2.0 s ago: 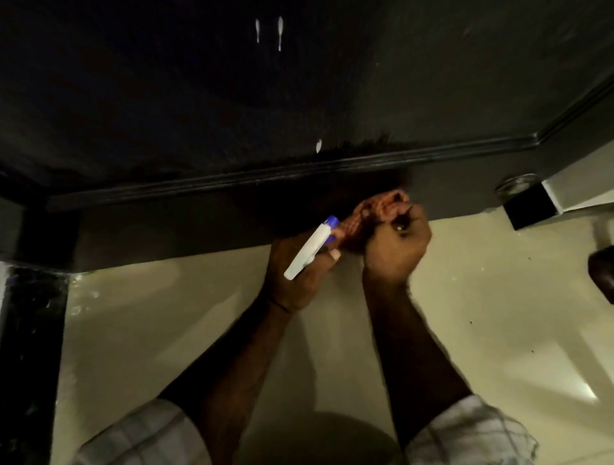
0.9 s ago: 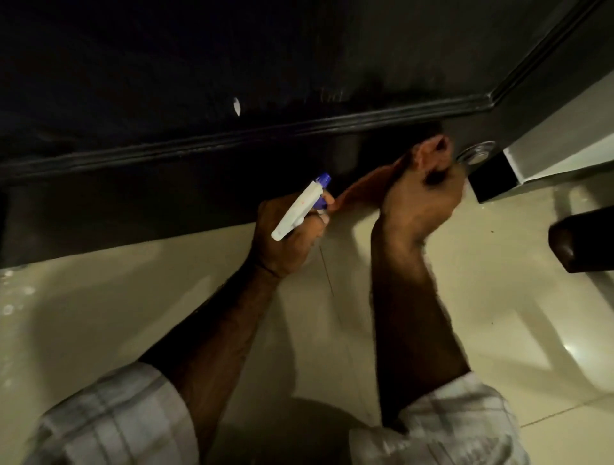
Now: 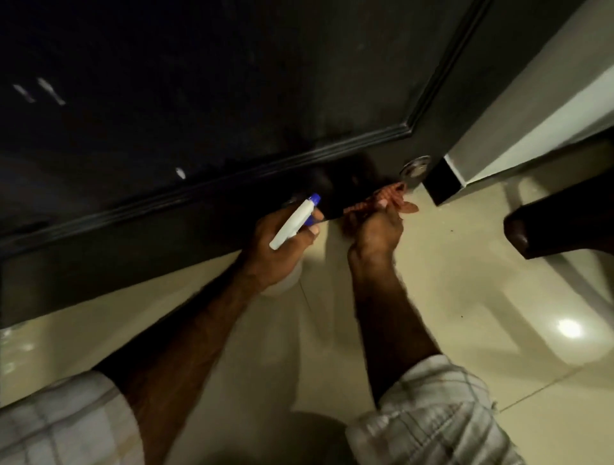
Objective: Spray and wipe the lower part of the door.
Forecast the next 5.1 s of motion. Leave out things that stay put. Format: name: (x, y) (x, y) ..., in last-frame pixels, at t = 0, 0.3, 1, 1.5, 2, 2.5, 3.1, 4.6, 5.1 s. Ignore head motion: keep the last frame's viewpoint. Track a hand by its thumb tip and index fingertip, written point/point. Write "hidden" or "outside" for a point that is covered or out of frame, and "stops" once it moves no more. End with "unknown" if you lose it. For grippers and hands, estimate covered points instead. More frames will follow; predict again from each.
white spray bottle with blue nozzle: (287, 247) (306, 240) (334, 226) (313, 217) (316, 205) (326, 164) (352, 100) hidden hidden
orange checked cloth: (384, 198) (375, 197) (454, 125) (438, 128) (487, 76) outside outside hidden hidden
left hand: (314, 227)/(318, 218) (342, 212)/(341, 214) (389, 180)/(379, 182) (375, 159)/(368, 162) (385, 132)/(382, 129) (418, 64)/(420, 63) outside unknown
right hand: (381, 198)/(376, 198) (378, 199)/(383, 191) (435, 144)/(449, 130) (467, 125)/(472, 118) (492, 69)/(493, 69) outside outside unknown

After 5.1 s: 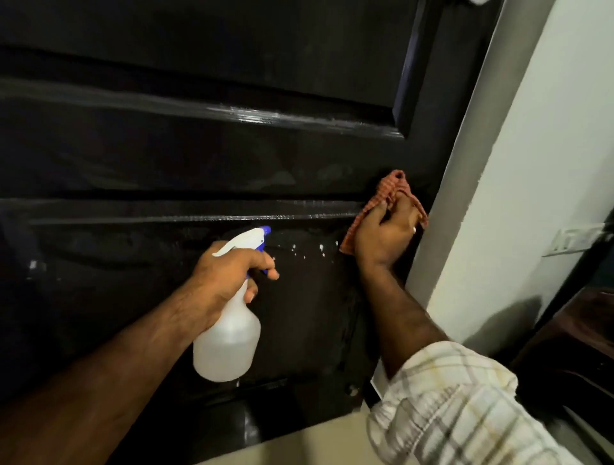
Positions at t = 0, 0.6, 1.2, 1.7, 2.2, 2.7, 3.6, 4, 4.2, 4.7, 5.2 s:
white spray bottle with blue nozzle: (232, 318) (96, 322) (173, 298) (201, 293) (98, 321) (207, 300) (33, 355) outside outside outside outside
orange checked cloth: (386, 199) (264, 210) (373, 205) (371, 192) (225, 205) (380, 206) (257, 204) (42, 209) (58, 272) (49, 230) (97, 322)
left hand: (267, 262)/(267, 261) (139, 251)/(147, 257) (222, 231)/(224, 245) (239, 229)/(241, 242) (150, 246)/(152, 258) (248, 237)/(249, 251) (74, 273)/(80, 280) outside outside outside outside
right hand: (383, 206)/(393, 195) (266, 233)/(264, 206) (349, 218)/(366, 208) (362, 202)/(370, 194) (229, 240)/(217, 218) (364, 225)/(370, 212) (237, 227)/(239, 211) (40, 250)/(26, 226) (70, 308)/(54, 300) (68, 280)/(41, 258) (99, 351)/(96, 339)

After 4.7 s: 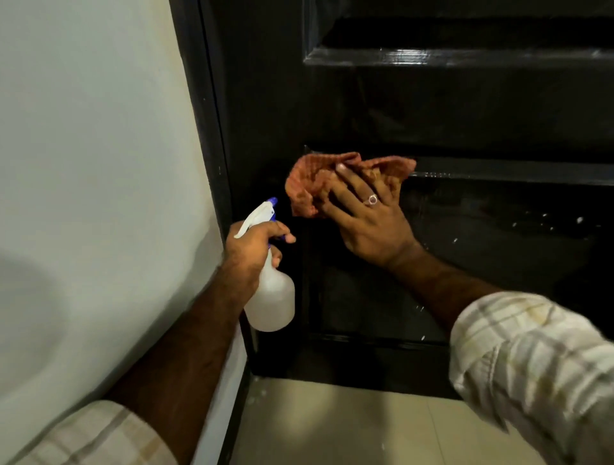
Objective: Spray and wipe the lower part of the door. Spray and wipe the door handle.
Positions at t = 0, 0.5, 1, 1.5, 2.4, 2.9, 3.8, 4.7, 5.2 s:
white spray bottle with blue nozzle: (267, 278) (270, 291) (280, 317) (295, 324) (314, 335) (333, 319) (402, 398) (439, 359) (386, 341)
orange checked cloth: (331, 175) (343, 255) (332, 310) (349, 291) (388, 343) (421, 224) (462, 443) (531, 385) (432, 336)
left hand: (277, 230)/(283, 233) (284, 245)/(291, 247) (290, 277)/(298, 281) (307, 285)/(309, 288) (332, 294)/(337, 300) (352, 284)/(353, 287) (427, 364)/(417, 357) (467, 329)/(470, 329) (408, 303)/(409, 308)
right hand: (338, 218)/(323, 197) (345, 277)/(341, 268) (347, 334)/(323, 313) (348, 317)/(330, 295) (401, 359)/(376, 332) (404, 253)/(409, 222) (466, 452)/(458, 435) (524, 385)/(518, 375) (415, 334)/(417, 330)

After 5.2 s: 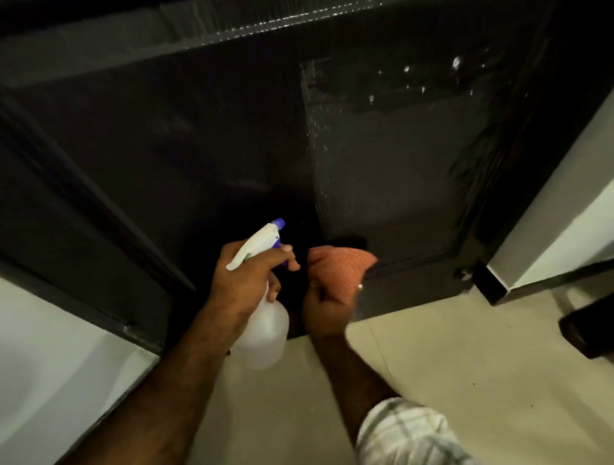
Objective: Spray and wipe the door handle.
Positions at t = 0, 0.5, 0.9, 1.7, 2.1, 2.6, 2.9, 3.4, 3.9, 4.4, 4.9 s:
white spray bottle with blue nozzle: (261, 308) (289, 301) (232, 303) (183, 300) (233, 289) (175, 283) (238, 237) (164, 252) (158, 234) (104, 226) outside
orange checked cloth: (340, 268) (475, 233) (303, 269) (295, 251) (497, 177) (359, 179) (515, 129) (424, 79) (273, 130) outside (0, 92)
left hand: (281, 250)/(285, 256) (308, 241)/(312, 244) (249, 236)/(255, 245) (200, 224)/(209, 234) (245, 210)/(256, 219) (188, 196)/(201, 207) (249, 145)/(256, 156) (173, 147)/(189, 166) (169, 129)/(181, 148) (101, 107)/(121, 125) outside
right hand: (318, 274)/(325, 267) (456, 240)/(460, 236) (283, 280)/(290, 255) (272, 262)/(297, 233) (477, 182)/(500, 179) (326, 178)/(330, 173) (480, 143)/(514, 135) (400, 100)/(412, 84) (257, 174)/(256, 138) (401, 52)/(432, 44) (21, 155)/outside

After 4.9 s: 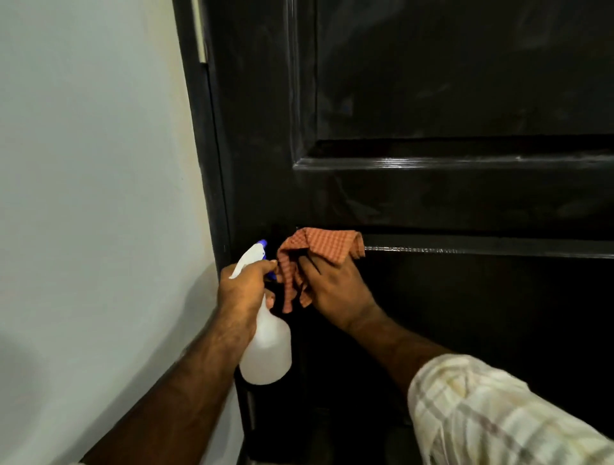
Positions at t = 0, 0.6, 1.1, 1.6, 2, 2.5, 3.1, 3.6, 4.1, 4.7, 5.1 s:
white spray bottle with blue nozzle: (263, 324) (257, 332) (270, 332) (265, 322) (257, 259) (267, 253) (296, 261) (445, 254) (512, 246) (469, 263) (477, 300)
orange checked cloth: (315, 251) (304, 279) (349, 258) (309, 273) (322, 161) (369, 179) (360, 187) (604, 187) outside outside (613, 291)
left hand: (269, 263)/(262, 256) (270, 274)/(261, 271) (285, 276)/(285, 276) (274, 264)/(261, 258) (276, 197)/(267, 178) (285, 197)/(286, 197) (323, 207)/(317, 204) (488, 208)/(478, 202) (564, 191)/(559, 192) (519, 213)/(501, 211) (526, 251)/(497, 242)
right hand: (309, 278)/(307, 255) (310, 300)/(305, 278) (356, 292)/(353, 258) (316, 299)/(308, 276) (320, 204)/(319, 170) (368, 218)/(364, 186) (379, 212)/(369, 184) outside outside outside (598, 315)/(602, 287)

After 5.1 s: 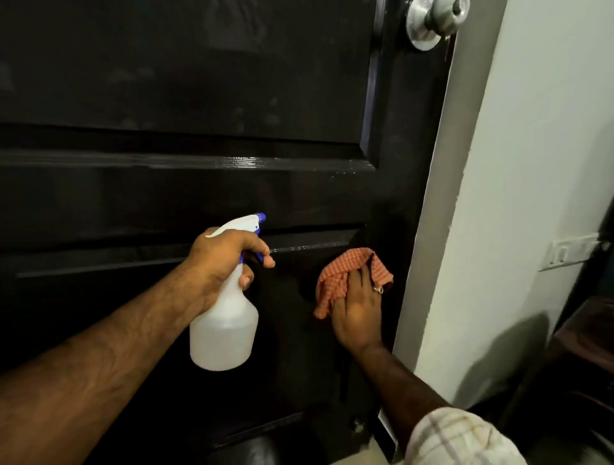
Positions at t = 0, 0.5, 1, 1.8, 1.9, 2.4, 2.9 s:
white spray bottle with blue nozzle: (227, 305) (229, 308) (196, 321) (7, 391) outside (191, 369) (218, 403)
orange checked cloth: (347, 271) (338, 245) (355, 263) (181, 272) (128, 271) (348, 297) (354, 322)
left hand: (262, 248)/(252, 241) (263, 252)/(256, 247) (232, 261)/(237, 265) (62, 309)/(76, 305) (52, 312)/(65, 309) (221, 314)/(226, 318) (246, 350)/(250, 356)
right hand: (337, 294)/(343, 268) (311, 260)/(330, 244) (333, 269)/(348, 265) (143, 293)/(144, 285) (120, 309)/(125, 290) (327, 298)/(330, 290) (337, 333)/(341, 328)

